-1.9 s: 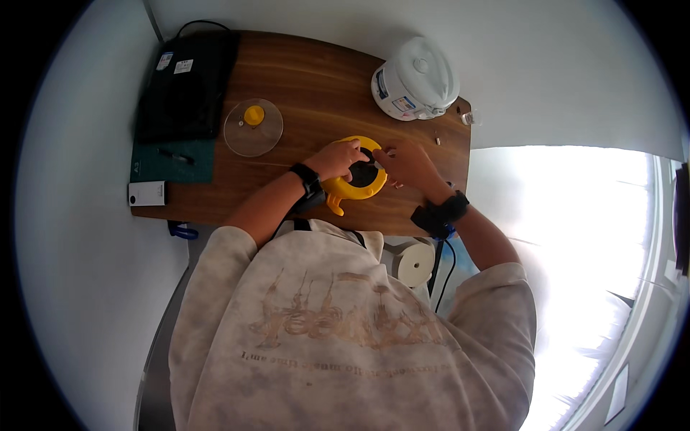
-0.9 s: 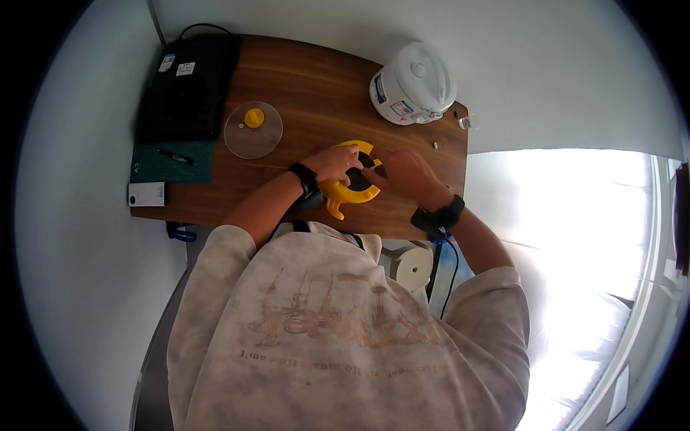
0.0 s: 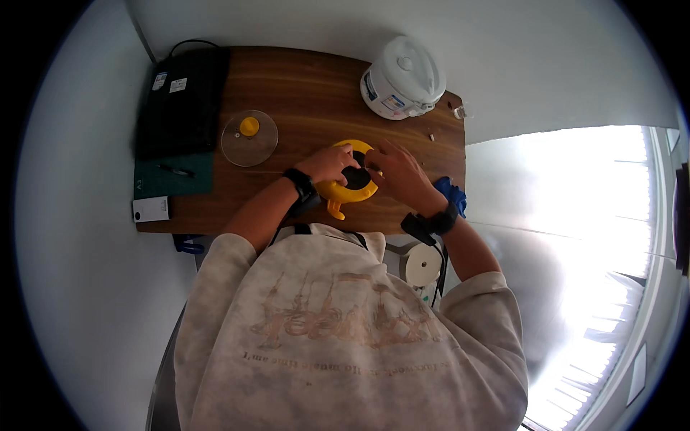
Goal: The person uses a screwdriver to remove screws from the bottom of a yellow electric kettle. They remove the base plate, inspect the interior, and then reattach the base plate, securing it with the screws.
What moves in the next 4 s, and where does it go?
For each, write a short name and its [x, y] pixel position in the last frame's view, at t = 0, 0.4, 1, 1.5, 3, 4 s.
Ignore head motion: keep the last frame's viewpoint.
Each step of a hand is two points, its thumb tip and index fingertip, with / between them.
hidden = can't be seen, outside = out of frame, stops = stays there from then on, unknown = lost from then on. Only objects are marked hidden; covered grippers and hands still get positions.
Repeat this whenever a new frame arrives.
right hand: [370, 170]/[369, 159] [379, 173]/[378, 160] [371, 165]/[383, 157] [372, 171]/[378, 157] [377, 152]/[382, 149] [374, 154]/[382, 151]

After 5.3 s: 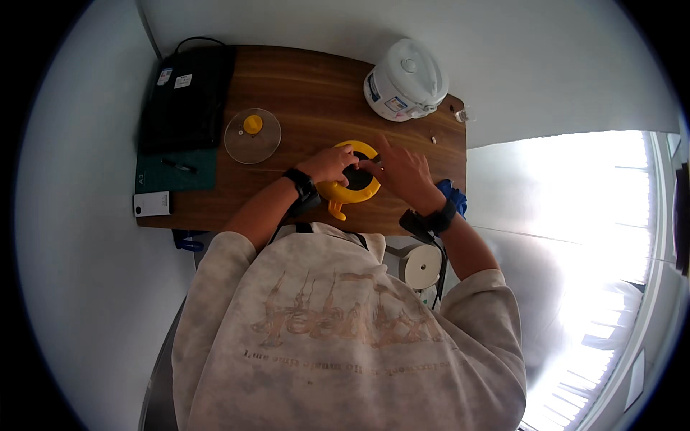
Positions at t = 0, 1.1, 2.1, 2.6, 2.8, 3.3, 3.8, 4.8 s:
right hand: [369, 163]/[378, 145] [369, 159]/[380, 151] [373, 165]/[382, 151] [374, 166]/[385, 153] [379, 163]/[387, 151] [365, 174]/[376, 163] [384, 156]/[392, 155] [387, 155]/[396, 154]

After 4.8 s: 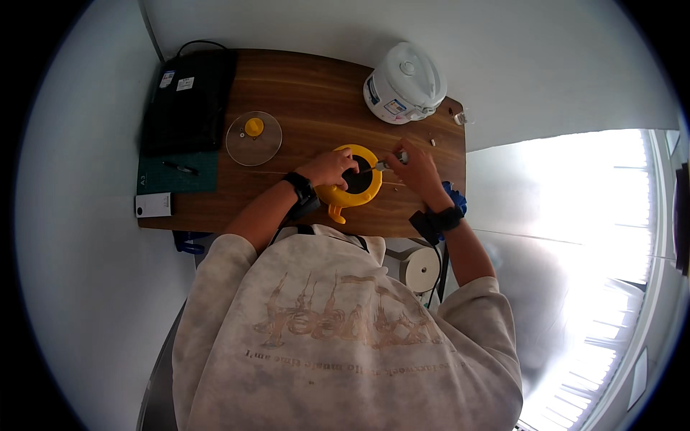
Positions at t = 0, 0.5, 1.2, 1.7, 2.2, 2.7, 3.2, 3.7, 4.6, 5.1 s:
right hand: [387, 156]/[396, 155] [385, 159]/[394, 158] [382, 167]/[393, 163] [381, 168]/[392, 161] [381, 167]/[391, 160] [380, 165]/[391, 161] [375, 166]/[387, 156] [373, 168]/[382, 156] [375, 175]/[370, 158] [378, 174]/[387, 159]

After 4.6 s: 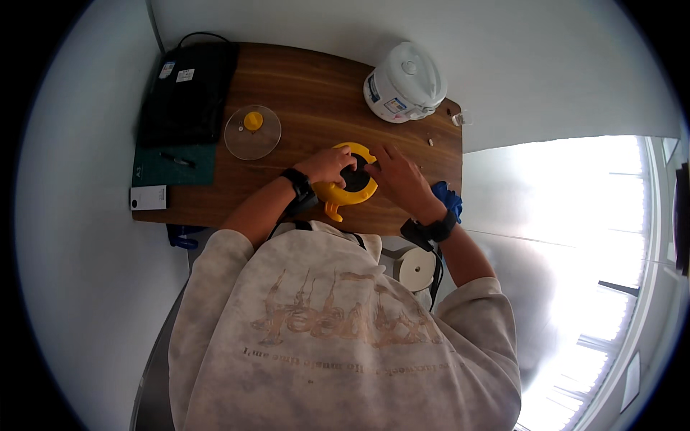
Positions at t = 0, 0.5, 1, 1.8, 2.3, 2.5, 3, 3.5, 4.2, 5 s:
right hand: [375, 172]/[371, 155] [377, 172]/[387, 157] [375, 169]/[385, 155] [377, 173]/[385, 161] [376, 177]/[385, 160] [368, 173]/[380, 157] [371, 174]/[378, 157] [370, 172]/[378, 159] [375, 175]/[383, 158] [380, 175]/[387, 161]

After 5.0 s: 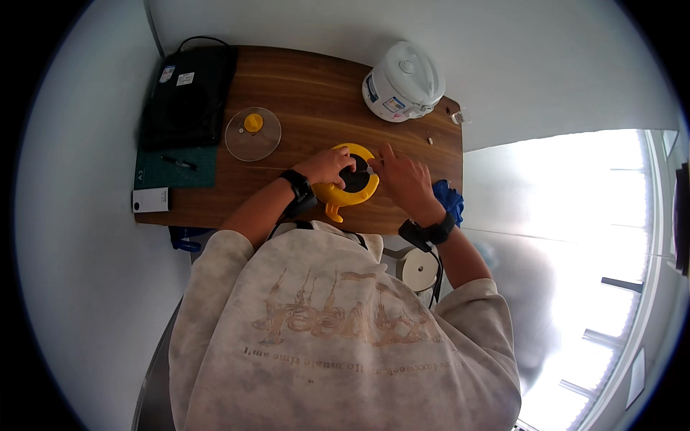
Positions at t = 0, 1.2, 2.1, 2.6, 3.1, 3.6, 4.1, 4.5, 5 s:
screwdriver with gray handle: [372, 168] [372, 168] [374, 169] [374, 170] [372, 171] [374, 171] [374, 171] [384, 180] [394, 189]
left hand: [340, 188]/[351, 170] [341, 189]/[351, 171] [340, 188]/[350, 170] [340, 189]/[351, 171] [340, 189]/[349, 171] [340, 189]/[349, 170] [339, 189]/[349, 171] [342, 185]/[349, 174] [345, 174]/[344, 173]
right hand: [380, 173]/[385, 160] [370, 172]/[377, 153] [373, 170]/[380, 153] [374, 176]/[377, 159] [375, 177]/[373, 163] [376, 174]/[383, 159] [377, 176]/[376, 163] [389, 188]/[383, 175] [401, 201]/[405, 187]

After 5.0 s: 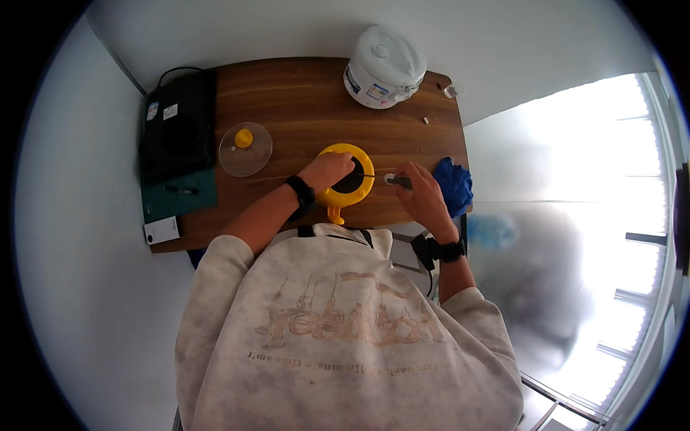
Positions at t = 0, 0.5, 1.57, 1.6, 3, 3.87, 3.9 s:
left hand: [343, 170]/[343, 169] [342, 172]/[341, 170] [344, 174]/[340, 171] [344, 174]/[340, 171] [332, 177]/[327, 177] [295, 160]/[296, 160] [294, 159]/[294, 159]
right hand: [399, 189]/[400, 174] [399, 194]/[402, 181] [399, 196]/[402, 185] [399, 196]/[402, 185] [396, 174]/[396, 166] [392, 179]/[392, 172] [392, 179]/[392, 172]

